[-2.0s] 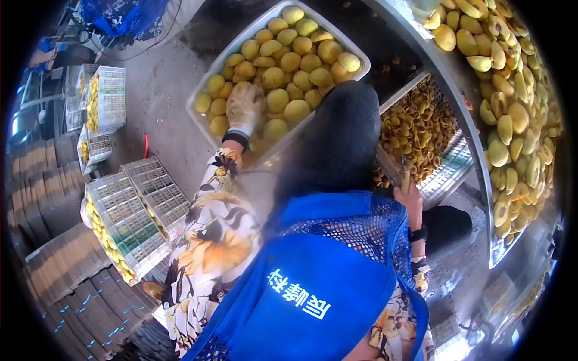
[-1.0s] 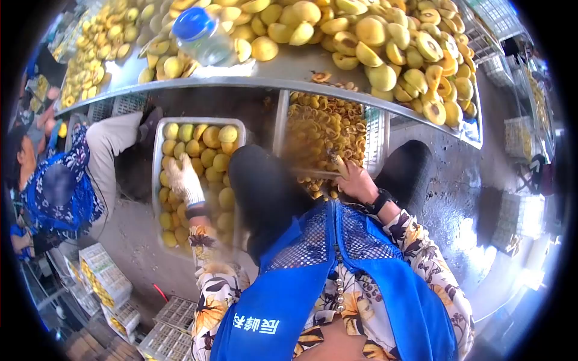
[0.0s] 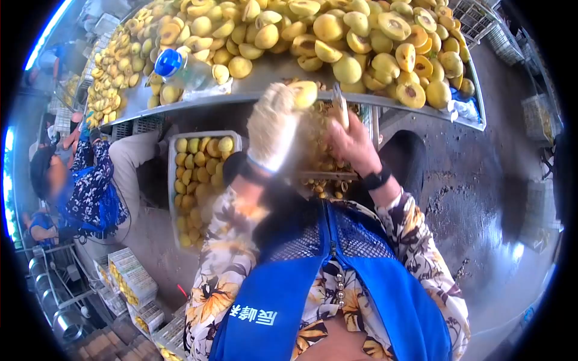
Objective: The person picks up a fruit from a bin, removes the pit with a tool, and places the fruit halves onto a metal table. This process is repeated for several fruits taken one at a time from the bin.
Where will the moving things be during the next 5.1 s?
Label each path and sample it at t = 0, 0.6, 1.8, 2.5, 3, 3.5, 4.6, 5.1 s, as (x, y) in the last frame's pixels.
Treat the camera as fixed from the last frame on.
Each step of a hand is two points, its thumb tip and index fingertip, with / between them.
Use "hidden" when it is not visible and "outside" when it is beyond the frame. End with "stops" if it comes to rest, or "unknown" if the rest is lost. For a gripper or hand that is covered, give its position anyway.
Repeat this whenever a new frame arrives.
wooden-handled pitting tool: (340, 106) (314, 135) (304, 162) (297, 158) (317, 126) (300, 156) (295, 164) (295, 170)
yellow peach half: (303, 94) (298, 154) (301, 147) (293, 144) (292, 137) (290, 137) (291, 148) (297, 146)
left hand: (299, 111)/(292, 91) (276, 149)/(298, 148) (285, 134)/(292, 138) (275, 127)/(284, 131) (244, 124)/(281, 125) (270, 129)/(288, 132) (275, 135)/(285, 137) (282, 128)/(292, 135)
right hand: (330, 124)/(328, 117) (305, 160)/(307, 142) (307, 189)/(316, 177) (302, 181)/(309, 166) (299, 140)/(305, 138) (301, 176)/(312, 164) (297, 183)/(304, 174) (293, 183)/(300, 179)

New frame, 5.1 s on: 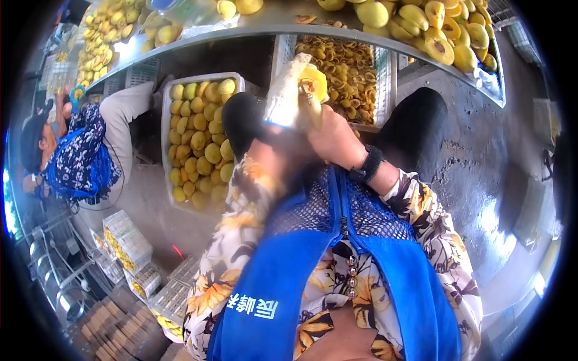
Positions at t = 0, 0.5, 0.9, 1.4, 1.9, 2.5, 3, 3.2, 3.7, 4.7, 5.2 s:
wooden-handled pitting tool: (312, 108) (311, 117) (304, 119) (300, 110) (331, 121) (316, 111) (302, 102) (293, 101) (317, 97) (368, 100) (373, 33)
yellow peach half: (312, 86) (310, 89) (309, 93) (300, 83) (175, 149) hidden hidden hidden hidden hidden hidden
yellow peach half: hidden hidden hidden hidden hidden hidden hidden hidden hidden (341, 1) (345, 52)
left hand: (301, 59)/(312, 68) (309, 67)/(306, 81) (308, 76)/(309, 83) (285, 60)/(300, 74) (161, 146)/(170, 146) (180, 137)/(168, 136) (186, 129)/(171, 132) (186, 133)/(172, 135) (200, 97)/(194, 88) outside (336, 29)/(333, 24)
right hand: (311, 123)/(318, 120) (307, 138)/(306, 131) (303, 138)/(302, 134) (303, 125)/(296, 122) (337, 119)/(340, 119) (312, 125)/(316, 124) (298, 115)/(301, 115) (292, 119)/(295, 119) (314, 114)/(318, 112) (360, 110)/(363, 108) (362, 49)/(357, 39)

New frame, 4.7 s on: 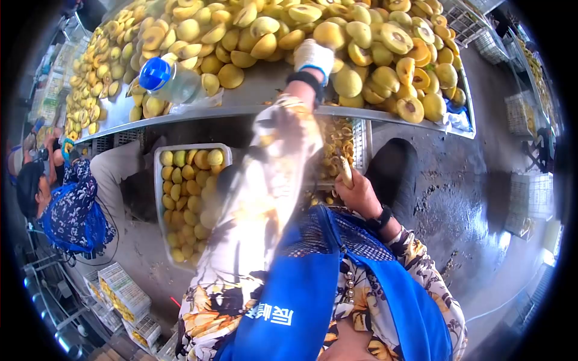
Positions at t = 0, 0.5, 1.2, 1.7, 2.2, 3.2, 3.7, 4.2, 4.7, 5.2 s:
wooden-handled pitting tool: (346, 171) (348, 121) (314, 176) (311, 194) (317, 196) (305, 195) (304, 204) (321, 178) (311, 183) (302, 189)
yellow peach half: (316, 69) (324, 145) (302, 170) (304, 184) (310, 176) (302, 171) (305, 175) (270, 161) (197, 237) hidden
left hand: (330, 47)/(320, 50) (317, 131)/(314, 118) (272, 154)/(294, 148) (300, 157)/(309, 159) (298, 158)/(312, 151) (288, 155)/(299, 156) (300, 159)/(303, 163) (238, 151)/(262, 146) (205, 230)/(199, 233) (211, 236)/(208, 234)
right hand: (339, 182)/(341, 179) (339, 142)/(334, 126) (318, 200)/(326, 185) (318, 213)/(321, 198) (311, 218)/(314, 215) (302, 218)/(300, 211) (302, 218)/(298, 213) (321, 185)/(312, 184) (307, 197)/(307, 192) (297, 203)/(298, 199)

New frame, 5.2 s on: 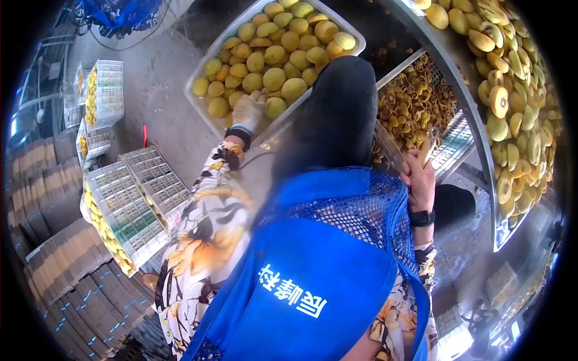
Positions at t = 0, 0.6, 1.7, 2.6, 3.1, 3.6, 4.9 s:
wooden-handled pitting tool: (425, 150) (418, 143) (427, 140) (424, 141) (426, 145) (428, 145) (483, 160)
left hand: (264, 97)/(260, 92) (271, 91)/(264, 98) (249, 96)/(246, 93) (274, 115)/(262, 109) (298, 86)/(286, 70) (297, 65)/(283, 55) (481, 121)/(481, 133)
right hand: (410, 154)/(410, 153) (403, 149)/(402, 148) (410, 145)/(411, 144) (406, 146)/(407, 145) (410, 151)/(411, 149) (415, 150)/(417, 150) (473, 162)/(480, 160)

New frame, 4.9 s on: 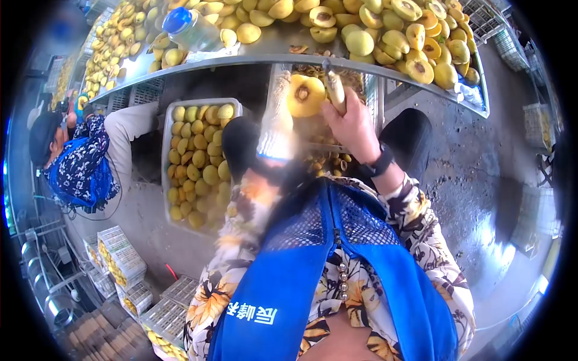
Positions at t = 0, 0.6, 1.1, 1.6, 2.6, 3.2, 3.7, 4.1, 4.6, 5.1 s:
wooden-handled pitting tool: (335, 90) (324, 110) (315, 119) (311, 123) (306, 127) (343, 129) (315, 132) (310, 133) stops
yellow peach half: (304, 96) (319, 98) (312, 110) (315, 105) (315, 106) (194, 157) (203, 195) hidden hidden hidden
left hand: (282, 80)/(303, 81) (301, 97)/(309, 89) (302, 89)/(309, 86) (307, 88)/(312, 86) (304, 93)/(310, 97) (190, 154)/(183, 147) (213, 192)/(202, 190) (195, 196)/(187, 201) (203, 229)/(192, 225) (203, 228)/(200, 222)
right hand: (324, 104)/(337, 92) (333, 142)/(337, 127) (323, 150)/(330, 133) (313, 146)/(318, 139) (302, 154)/(301, 149) (335, 138)/(335, 136) (308, 150)/(310, 145) stops

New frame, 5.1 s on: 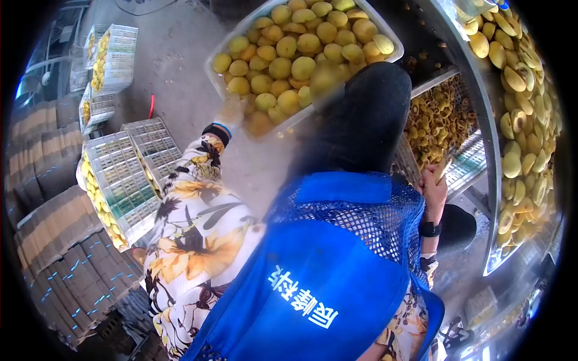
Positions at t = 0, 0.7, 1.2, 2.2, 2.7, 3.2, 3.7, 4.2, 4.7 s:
wooden-handled pitting tool: (443, 167) (442, 171) (442, 171) (451, 176) (466, 202) (500, 207) (491, 177) (473, 173) (466, 179)
yellow peach half: hidden hidden hidden hidden (510, 98) (532, 157) (481, 167) (488, 174) (484, 173)
white plastic bin of peaches: (301, 59) (304, 56) (302, 57) (319, 50) (365, 67) stops
left hand: (244, 107)/(245, 97) (247, 104)/(245, 94) (248, 97)/(244, 97) (282, 70)/(270, 65) (517, 111)/(512, 95) (531, 162)/(532, 157) (499, 146)/(493, 167) (500, 150)/(493, 167) (508, 157)/(493, 165)
right hand: (427, 169)/(426, 167) (428, 174)/(427, 171) (428, 173)/(427, 171) (437, 178)/(440, 176) (456, 201)/(459, 196) (491, 199)/(502, 201) (479, 183)/(485, 182) (454, 195)/(467, 191) (454, 191)/(462, 186)

